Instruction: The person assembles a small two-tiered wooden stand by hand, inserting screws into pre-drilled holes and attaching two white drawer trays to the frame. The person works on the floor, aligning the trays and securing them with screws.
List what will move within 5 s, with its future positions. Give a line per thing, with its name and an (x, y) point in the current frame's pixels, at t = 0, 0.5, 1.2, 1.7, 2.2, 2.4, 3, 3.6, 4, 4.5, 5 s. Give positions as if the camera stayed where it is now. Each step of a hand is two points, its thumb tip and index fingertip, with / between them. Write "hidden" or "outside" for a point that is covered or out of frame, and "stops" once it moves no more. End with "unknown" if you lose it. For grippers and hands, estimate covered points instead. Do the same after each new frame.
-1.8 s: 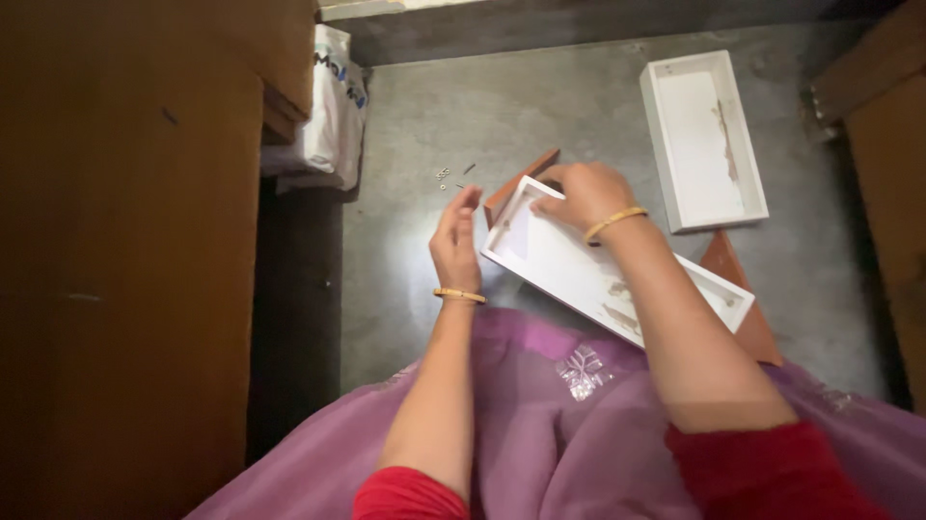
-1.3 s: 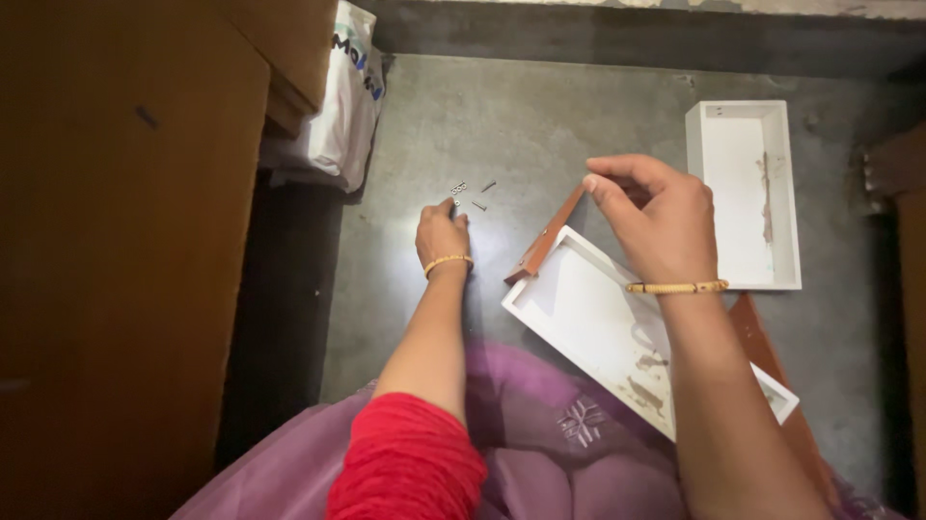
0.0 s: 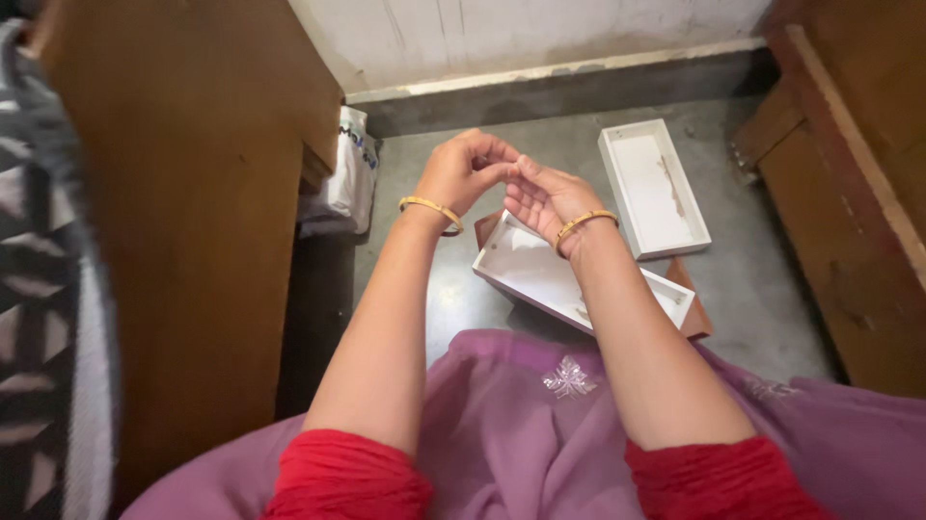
wooden stand with brown sides and white top tray: (579, 282) (579, 282) (609, 284) (611, 282) stops
left hand: (513, 169)/(512, 158) (519, 220)/(501, 179) (505, 239)/(507, 218) (513, 240)/(510, 228) stops
right hand: (527, 158)/(516, 167) (546, 222)/(542, 224) (527, 222)/(524, 225) (523, 217)/(521, 221) (524, 214)/(521, 222) (524, 214)/(521, 219) (532, 227)/(527, 220) (530, 229)/(524, 223) (526, 224)/(524, 230) stops

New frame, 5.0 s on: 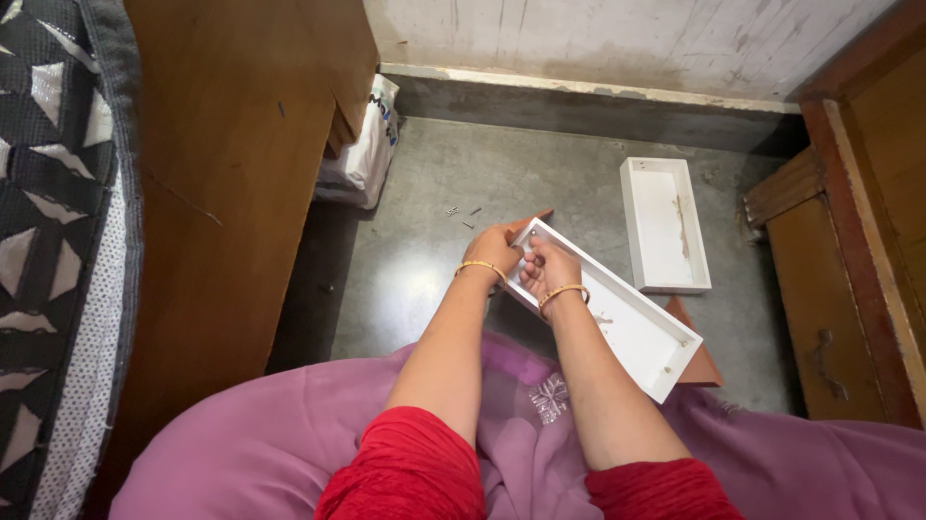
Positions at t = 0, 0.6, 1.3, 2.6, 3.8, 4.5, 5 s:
wooden stand with brown sides and white top tray: (605, 311) (605, 310) (605, 309) (606, 314) (606, 315) (575, 263) (554, 195)
left hand: (518, 252)/(517, 240) (516, 251)/(514, 241) (516, 250)/(517, 238) (520, 254)/(514, 243) (522, 258)/(507, 232) (506, 178)/(519, 190) (430, 191)/(445, 201)
right hand: (536, 241)/(532, 241) (539, 244)/(532, 238) (537, 242)/(529, 239) (537, 233)/(537, 237) (537, 234)/(534, 243) (587, 236)/(587, 237) (584, 189)/(572, 194)

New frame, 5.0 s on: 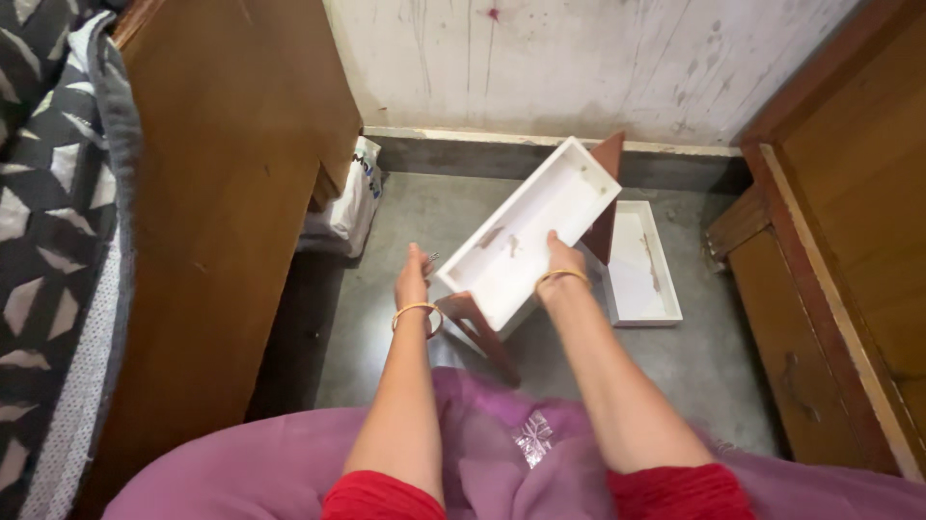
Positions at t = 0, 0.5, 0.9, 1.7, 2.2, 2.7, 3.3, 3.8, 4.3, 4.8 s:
wooden stand with brown sides and white top tray: (530, 238) (541, 238) (569, 225) (570, 208) stops
loose white drawer tray: (639, 263) (639, 263) (639, 263) (639, 263) (665, 254) (703, 250) (684, 280) (580, 306) (566, 302) (559, 304)
left hand: (410, 244)/(426, 251) (430, 251)/(447, 259) (474, 256)/(475, 259) (502, 271)/(496, 248) (569, 297)/(569, 270) (545, 301)/(541, 276) (543, 252)/(542, 252) (504, 309)/(506, 309) (503, 308)/(495, 322) (502, 315)/(493, 339)
right hand: (553, 232)/(544, 237) (555, 240)/(545, 241) (578, 228)/(571, 229) (622, 252)/(618, 257) (651, 305)/(650, 321) (708, 308)/(706, 310) (731, 356)/(731, 355) (653, 324)/(664, 326) (638, 321)/(645, 319) (631, 315)/(641, 322)

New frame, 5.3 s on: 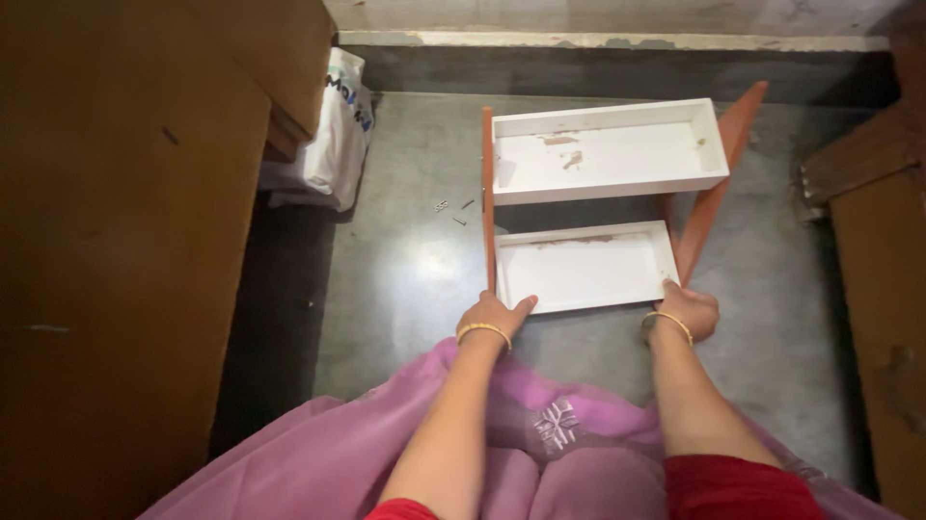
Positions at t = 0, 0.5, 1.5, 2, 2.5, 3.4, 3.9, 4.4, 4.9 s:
loose white drawer tray: (586, 267) (588, 271) (588, 271) (588, 271) (580, 270) (592, 247) stops
small metal screw: (459, 221) hidden hidden (752, 214) hidden hidden hidden hidden hidden
left hand: (533, 301)/(486, 302) (459, 239)/(465, 220) (553, 222)/(559, 203) (639, 275)/(624, 274) (627, 295)/(613, 303) (642, 272)/(623, 279) stops
right hand: (667, 279)/(677, 293) (686, 254)/(692, 258) (553, 217)/(547, 212) (788, 213)/(782, 204) (734, 253)/(735, 248) (711, 251)/(712, 246) (712, 251)/(714, 246) (715, 253)/(715, 240) (698, 263)/(716, 238)

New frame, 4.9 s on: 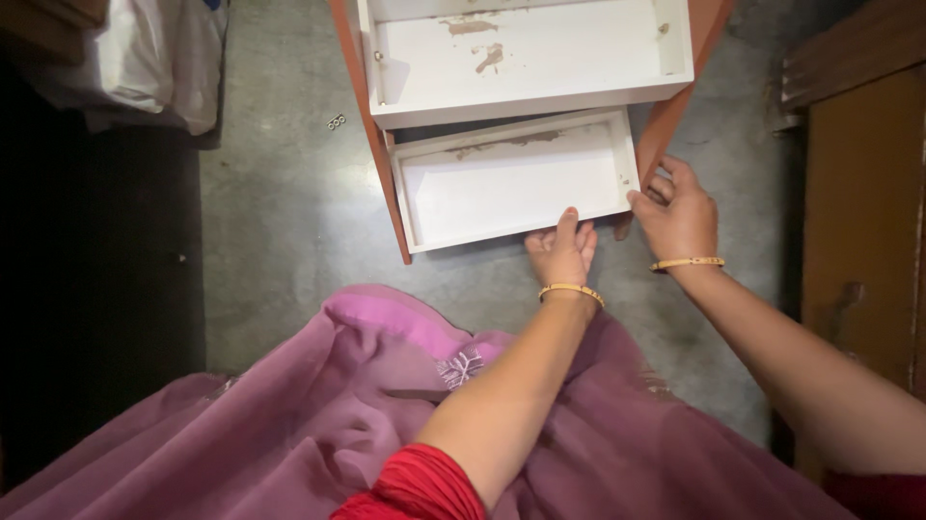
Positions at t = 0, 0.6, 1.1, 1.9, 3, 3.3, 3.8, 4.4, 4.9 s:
left hand: (572, 211)/(552, 217) (567, 209)/(552, 217) (565, 206)/(558, 215) (305, 129)/(293, 116) (326, 131)/(314, 130) (327, 131)/(318, 134) (307, 151)/(300, 156) (539, 270)/(534, 261) (516, 240)/(521, 244)
right hand: (634, 193)/(658, 160) (632, 189)/(656, 157) (633, 190)/(657, 156) (560, 246)/(560, 230) (551, 282)/(544, 270) (552, 282)/(545, 269) (558, 267)/(553, 257) (563, 258)/(547, 268) (608, 207)/(598, 204)

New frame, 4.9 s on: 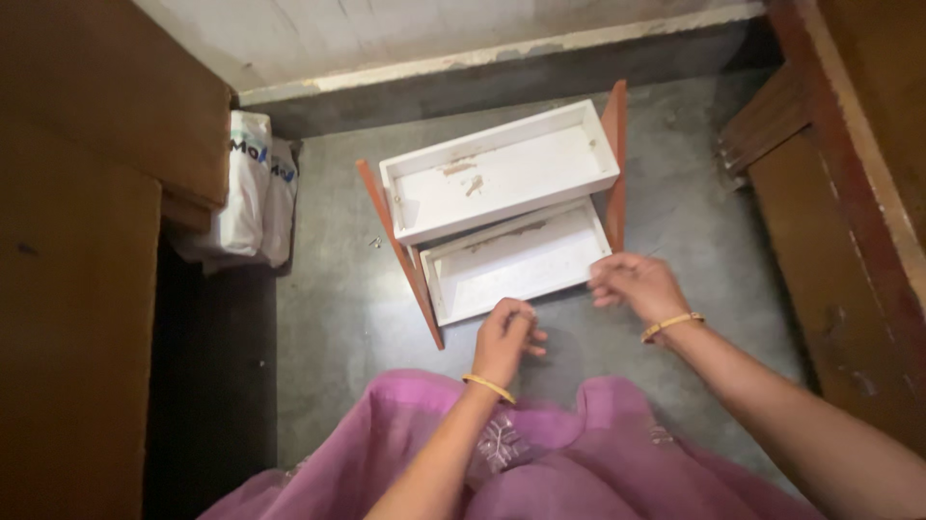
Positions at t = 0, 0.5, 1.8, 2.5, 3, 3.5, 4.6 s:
loose white drawer tray: (517, 261) (506, 261) (504, 270) (516, 267) (510, 269) (504, 284) (517, 350)
left hand: (527, 310)/(532, 313) (572, 298)/(557, 282) (550, 294)/(547, 298) (619, 283)/(605, 267) (545, 292)/(542, 292) (523, 321)/(524, 317) (456, 368)/(459, 366)
right hand: (599, 272)/(593, 271) (612, 246)/(610, 240) (614, 262)/(617, 255) (623, 259)/(616, 255) (669, 237)/(663, 236) (610, 264)/(615, 251) (580, 288)/(562, 304)

